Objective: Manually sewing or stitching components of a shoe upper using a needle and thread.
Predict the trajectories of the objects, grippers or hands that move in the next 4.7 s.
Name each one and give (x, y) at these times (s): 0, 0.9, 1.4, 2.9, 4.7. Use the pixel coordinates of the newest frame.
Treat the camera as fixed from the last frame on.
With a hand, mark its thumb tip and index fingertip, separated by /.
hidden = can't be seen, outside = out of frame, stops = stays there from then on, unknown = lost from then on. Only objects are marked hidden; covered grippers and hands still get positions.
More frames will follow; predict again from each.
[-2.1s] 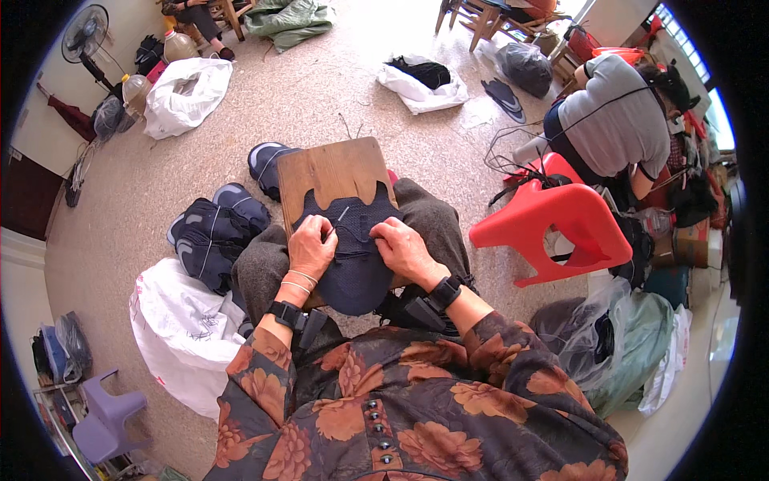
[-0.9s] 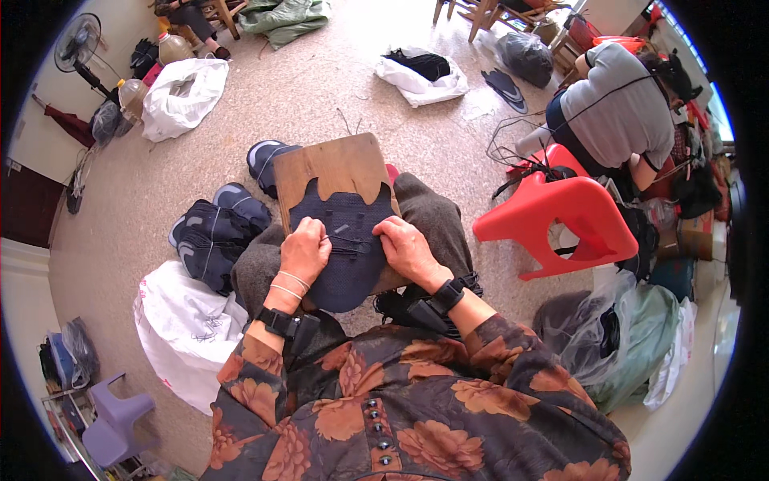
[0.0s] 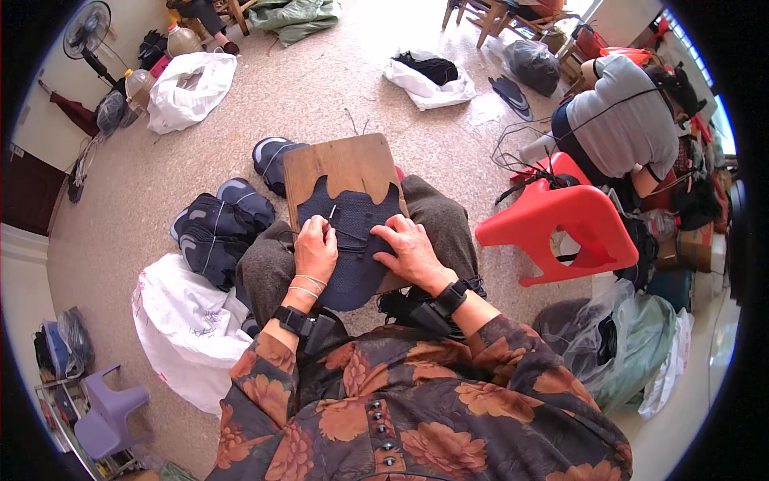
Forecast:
dark shoelace with pale tips: (346, 237) (349, 231) (327, 230) (332, 240) (348, 239)
left hand: (332, 227)/(326, 230) (345, 228)/(337, 229) (312, 223)/(313, 221) (289, 237)/(292, 235) (329, 249)/(325, 249)
right hand: (380, 256)/(376, 230) (368, 224)/(358, 225) (347, 239)/(348, 227) (363, 229)/(364, 231) (368, 240)/(365, 230)

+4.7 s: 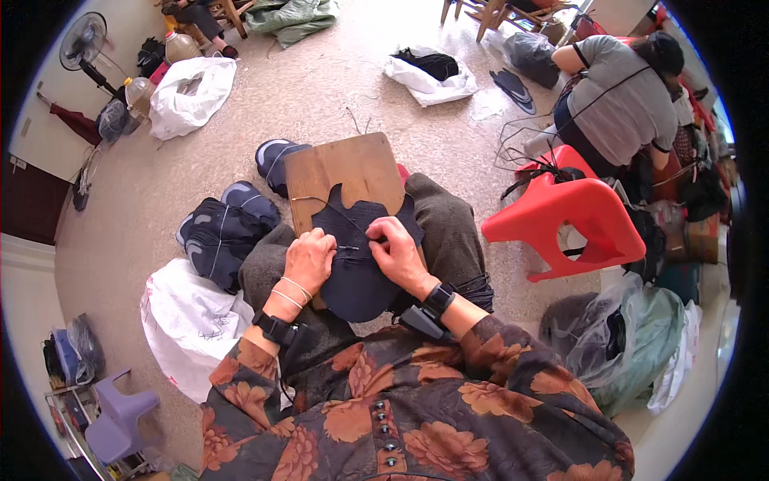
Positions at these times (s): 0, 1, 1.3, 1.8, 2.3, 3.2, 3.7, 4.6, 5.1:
dark shoelace with pale tips: (353, 240) (355, 241) (355, 243) (354, 242) (353, 236) (384, 248) (379, 249) (367, 234) (350, 226)
left hand: (335, 251)/(331, 251) (341, 248)/(338, 242) (343, 247)/(339, 245) (345, 244)/(342, 243) (347, 242)/(347, 239) (339, 249)/(343, 235) (353, 247)/(351, 232) (362, 242)/(361, 238) (347, 218)/(348, 205)
right hand: (374, 241)/(371, 231) (372, 247)/(372, 241) (376, 250)/(381, 245) (369, 255)/(372, 250) (364, 247)/(365, 240) (467, 249)/(470, 246) (424, 246)/(428, 242) (375, 205)/(377, 201) (354, 222)/(356, 214)

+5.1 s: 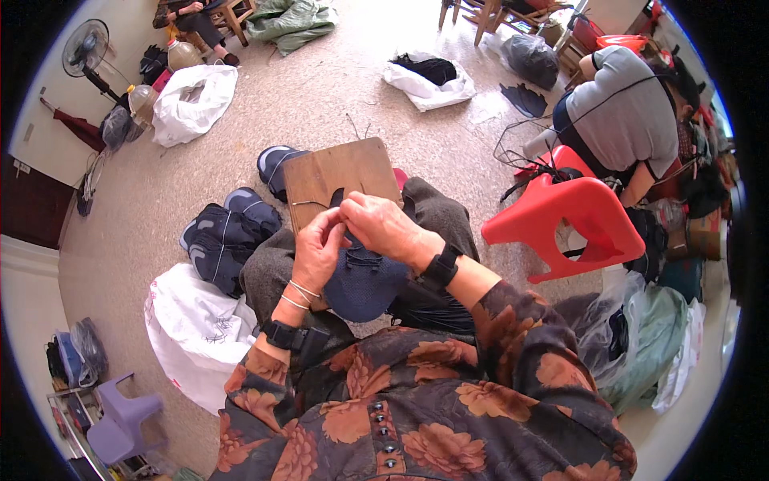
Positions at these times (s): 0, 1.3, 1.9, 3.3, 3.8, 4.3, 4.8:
dark shoelace with pale tips: (345, 228) (347, 236) (341, 237) (352, 240) (357, 236) (354, 222) (361, 246)
left hand: (342, 221)/(343, 208) (333, 246)/(336, 244) (316, 231)/(318, 229) (351, 227)/(346, 225) (350, 224)/(354, 221) (353, 224)/(363, 210) (329, 221)/(339, 219)
right hand: (349, 224)/(350, 217) (362, 235)/(370, 230) (367, 235)/(364, 232) (362, 252)/(361, 248) (368, 225)/(368, 223) (355, 224)/(356, 220) (408, 199)/(402, 204)

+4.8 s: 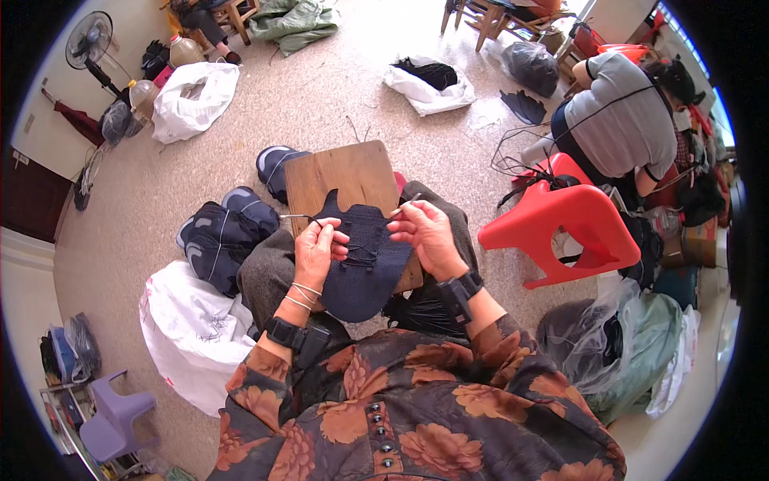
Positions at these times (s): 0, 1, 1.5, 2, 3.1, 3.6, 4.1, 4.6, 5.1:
dark shoelace with pale tips: (361, 249) (372, 251) (376, 250) (380, 250) (382, 250) (381, 250) (379, 252) (379, 249) (370, 245)
left hand: (328, 223)/(339, 221) (367, 254)/(363, 242) (368, 257)/(371, 238) (370, 259)/(376, 241) (376, 248)/(374, 243) (375, 248)/(376, 245) (372, 247)/(374, 242) (374, 247)/(375, 244) (362, 245)/(366, 235)
right hand: (408, 203)/(402, 208) (396, 250)/(398, 251) (393, 254)/(397, 254) (394, 257)/(399, 256) (392, 253)/(398, 254) (390, 252)/(395, 253) (391, 252)/(399, 254) (387, 254)/(393, 256) (377, 248)/(384, 246)

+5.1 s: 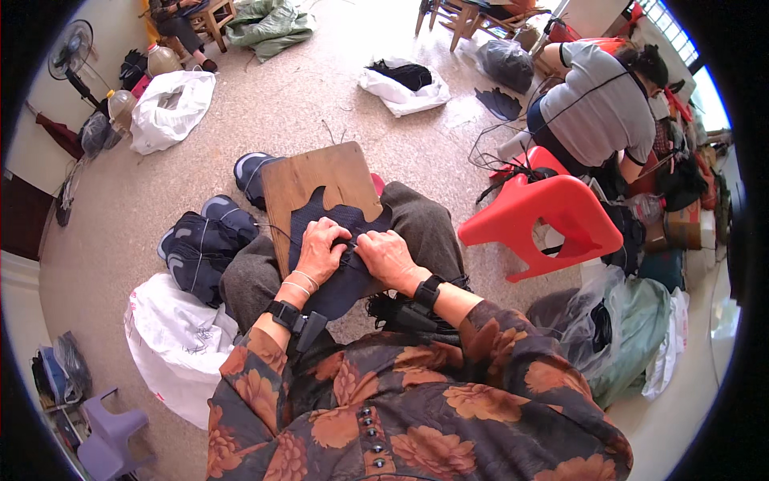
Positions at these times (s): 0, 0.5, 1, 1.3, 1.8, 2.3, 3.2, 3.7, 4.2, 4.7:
dark shoelace with pale tips: (351, 247) (355, 248) (352, 247) (354, 248) (349, 248) (348, 247) (345, 249) (344, 247) (331, 248) (332, 244)
left hand: (343, 247)/(346, 236) (345, 247)/(348, 238) (345, 248)/(346, 239) (345, 247)/(345, 241) (337, 243)/(337, 242) (334, 240)/(336, 239) (337, 244)/(344, 242) (344, 243)/(344, 243) (313, 230)/(311, 226) (321, 233)/(319, 232)
right hand: (358, 249)/(365, 247) (369, 255)/(374, 251) (362, 250)/(364, 246) (368, 253)/(372, 247) (374, 244)/(371, 243) (363, 251)/(369, 249) (364, 245)/(364, 247) (372, 237)/(370, 235) (368, 244)/(366, 242) (368, 243)/(364, 236)

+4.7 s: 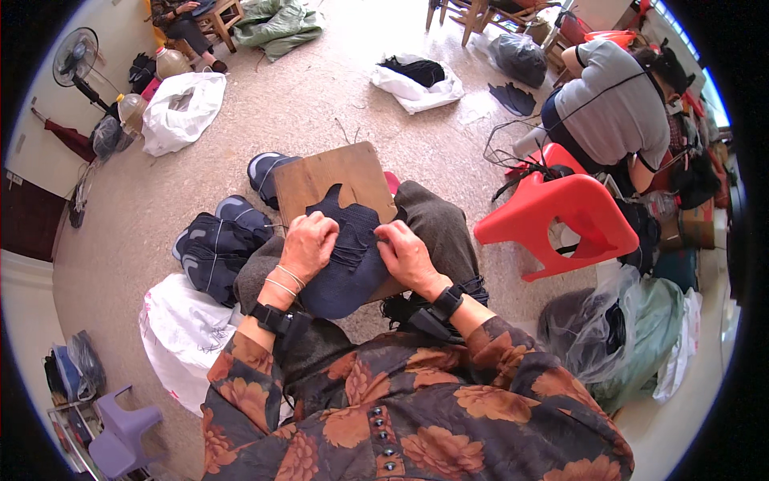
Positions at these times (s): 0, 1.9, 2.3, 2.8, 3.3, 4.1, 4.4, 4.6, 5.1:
left hand: (334, 235)/(333, 234) (312, 246)/(314, 239) (322, 242)/(321, 239) (351, 274)/(341, 267) (356, 273)/(338, 263) (353, 274)/(334, 261) (325, 265)/(325, 250) stops
right hand: (382, 245)/(378, 238) (385, 226)/(384, 227) (375, 251)/(370, 246) (364, 264)/(365, 258) (364, 264)/(366, 261) (369, 255)/(370, 251) (372, 254)/(370, 247) (335, 266)/(330, 257) (364, 264)/(358, 258)

